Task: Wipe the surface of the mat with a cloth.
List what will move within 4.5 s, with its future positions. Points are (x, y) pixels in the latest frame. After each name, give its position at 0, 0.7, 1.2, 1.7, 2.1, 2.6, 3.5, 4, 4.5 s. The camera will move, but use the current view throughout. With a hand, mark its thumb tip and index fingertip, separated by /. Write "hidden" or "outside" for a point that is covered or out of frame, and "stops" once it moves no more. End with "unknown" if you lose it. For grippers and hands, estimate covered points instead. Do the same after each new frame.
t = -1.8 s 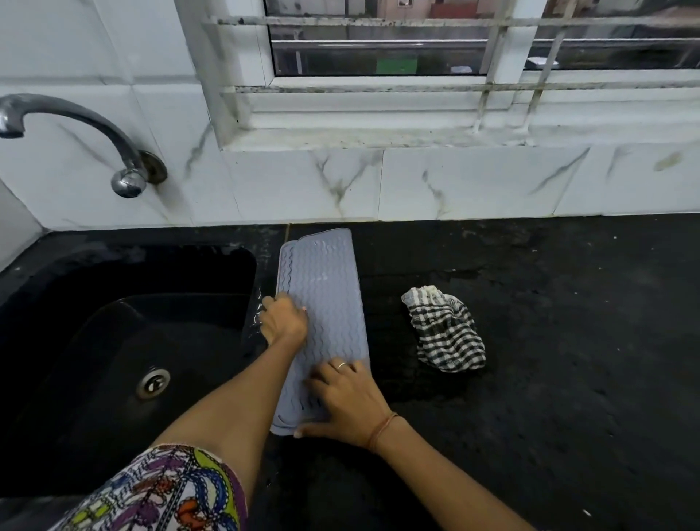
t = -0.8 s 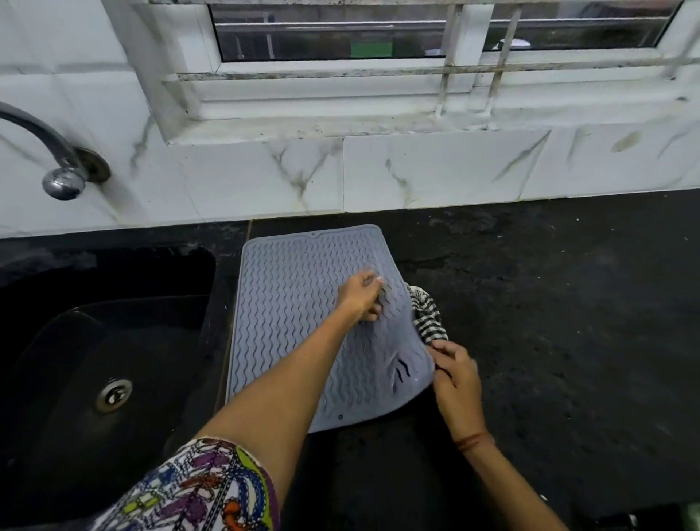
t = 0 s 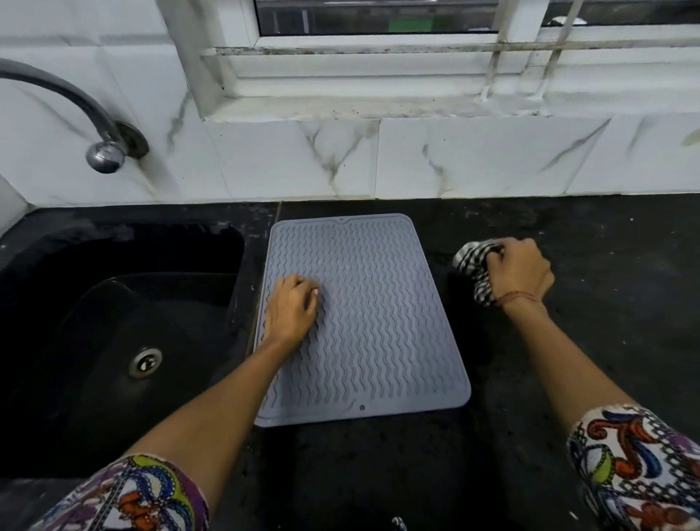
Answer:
black and white checkered cloth: (481, 269) (348, 253) (349, 248) (343, 235) (299, 244) (328, 236) (293, 232) (274, 236) (262, 234)
left hand: (313, 291)/(312, 288) (278, 259)/(275, 244) (272, 253)/(274, 240) (273, 252)/(272, 233) (273, 254)/(272, 232) (272, 253)/(271, 231) (268, 250)/(266, 236) (269, 251)/(269, 239) (269, 254)/(268, 244)
right hand: (495, 251)/(499, 243) (342, 243)/(346, 223) (348, 224)/(352, 213) (344, 214)/(347, 208) (295, 225)/(294, 215) (329, 216)/(330, 213) (293, 230)/(298, 227) (277, 233)/(280, 229) (266, 235)/(268, 231)

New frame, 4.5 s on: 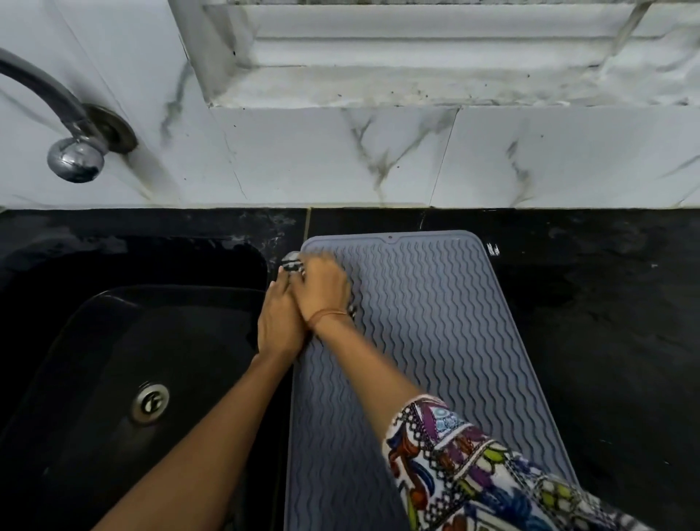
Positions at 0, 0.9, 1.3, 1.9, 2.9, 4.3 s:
black and white checkered cloth: (295, 266) (452, 282) (478, 288) (493, 298) (434, 304) (340, 344)
left hand: (303, 290)/(301, 273) (307, 291)/(304, 275) (307, 292)/(307, 278) (307, 291)/(308, 277) (303, 313)/(302, 291) (301, 325)/(302, 301)
right hand: (301, 269)/(302, 259) (458, 257)/(460, 254) (494, 260)/(499, 257) (508, 279)/(511, 283) (445, 278)/(453, 273) (342, 312)/(346, 297)

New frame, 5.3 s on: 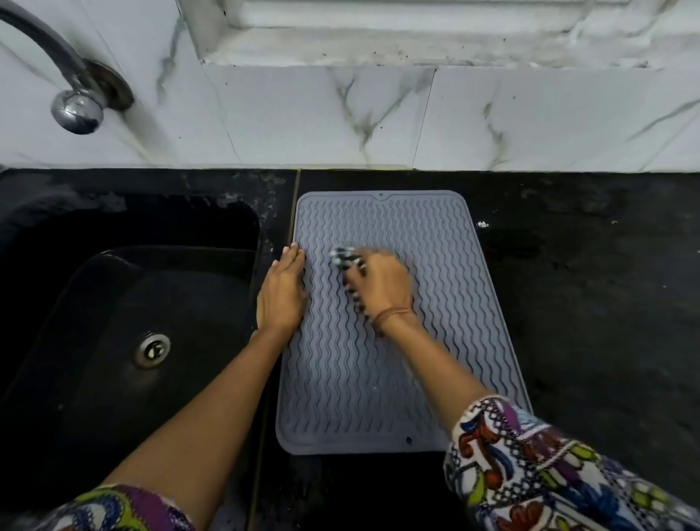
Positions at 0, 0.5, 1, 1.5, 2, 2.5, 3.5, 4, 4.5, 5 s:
black and white checkered cloth: (350, 272) (354, 268) (353, 281) (307, 293) (302, 285) (343, 296) (433, 303) (446, 316) (470, 331) (412, 338)
left hand: (292, 278)/(296, 242) (290, 280)/(295, 245) (289, 283)/(296, 247) (288, 299)/(290, 272) (288, 298)/(289, 271) (288, 310)/(289, 291) (284, 315)/(285, 284) (289, 319)/(288, 299) stops
right hand: (354, 258)/(359, 248) (359, 264)/(365, 257) (355, 281)/(360, 270) (308, 297)/(314, 290) (300, 288)/(307, 281) (343, 298)/(345, 289) (437, 302)/(441, 297) (447, 313)/(450, 307) (472, 322)/(478, 317) (421, 312)/(432, 300)

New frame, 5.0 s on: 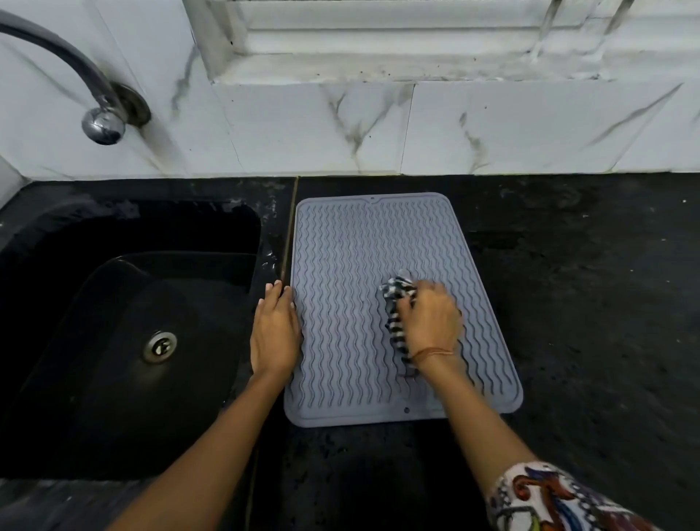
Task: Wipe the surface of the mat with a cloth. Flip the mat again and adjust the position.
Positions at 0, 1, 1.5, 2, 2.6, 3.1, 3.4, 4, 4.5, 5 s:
grey ribbed silicone mat: (388, 299) (387, 300) (387, 301) (389, 302) (388, 301) (386, 303) (388, 304) (386, 305) (388, 307) (365, 312)
black and white checkered cloth: (400, 317) (480, 350) (505, 358) (486, 377) (402, 370) (440, 382) (416, 386) (535, 320) (578, 339) (578, 339)
left hand: (288, 302)/(288, 285) (286, 308)/(286, 285) (287, 309)/(285, 286) (286, 316)/(282, 294) (287, 319)/(285, 296) (284, 317)/(284, 295) (285, 324)/(284, 296) (283, 323)/(281, 296) (290, 328)/(294, 296) (319, 279)/(328, 276)
right hand: (407, 292)/(417, 283) (486, 315)/(494, 310) (513, 323)/(522, 321) (490, 333)/(498, 327) (406, 328)/(418, 314) (444, 339)/(456, 327) (416, 349)/(424, 330) (531, 300)/(553, 286) (477, 327)/(491, 324) (410, 286)/(404, 295)

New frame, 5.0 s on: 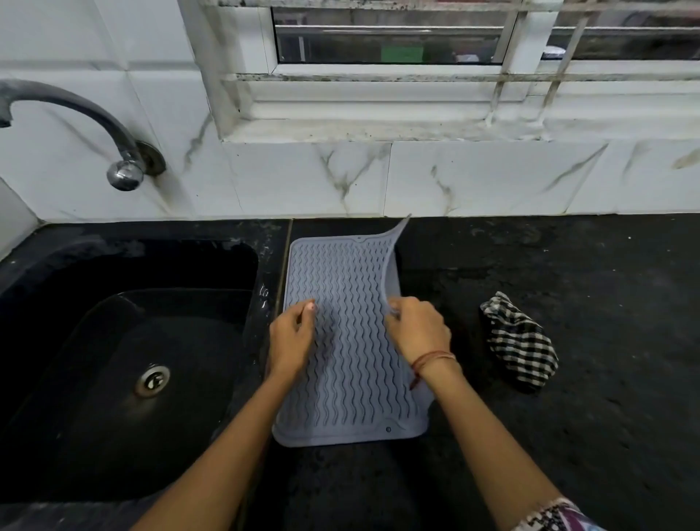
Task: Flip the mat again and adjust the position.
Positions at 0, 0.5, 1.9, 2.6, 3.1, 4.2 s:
grey ribbed silicone mat: (352, 333) (356, 332) (385, 279) (371, 329) (369, 316) (364, 300)
left hand: (311, 304)/(319, 302) (320, 315)/(325, 314) (301, 233)/(302, 209) (291, 327)/(295, 305) (358, 361)/(347, 344) (346, 271)/(332, 258)
right hand: (391, 307)/(386, 316) (436, 298)/(432, 316) (475, 207)/(473, 216) (457, 335)/(464, 336) (377, 378)/(388, 362) (369, 277)/(382, 258)

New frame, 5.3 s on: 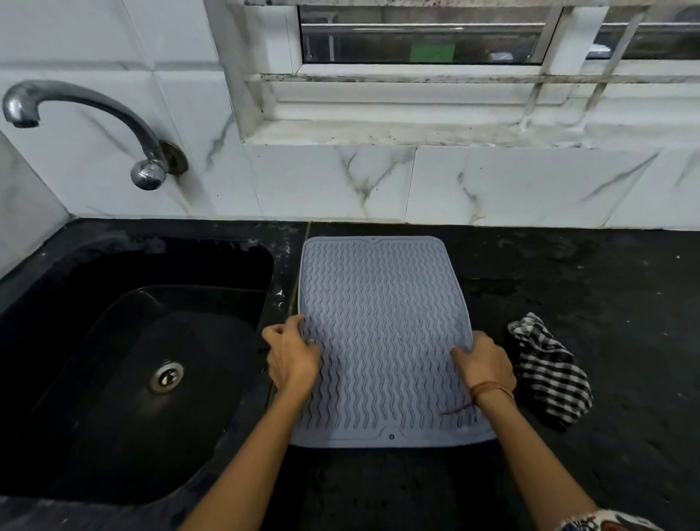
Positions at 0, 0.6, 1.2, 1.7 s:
grey ribbed silicone mat: (383, 335) (397, 284) (385, 339) (383, 335)
left hand: (310, 338)/(302, 316) (305, 250)/(310, 220) (297, 339)/(297, 312) (367, 323)/(347, 288)
right hand: (458, 345)/(468, 345) (486, 237)/(487, 229) (473, 347)/(472, 349) (393, 309)/(405, 309)

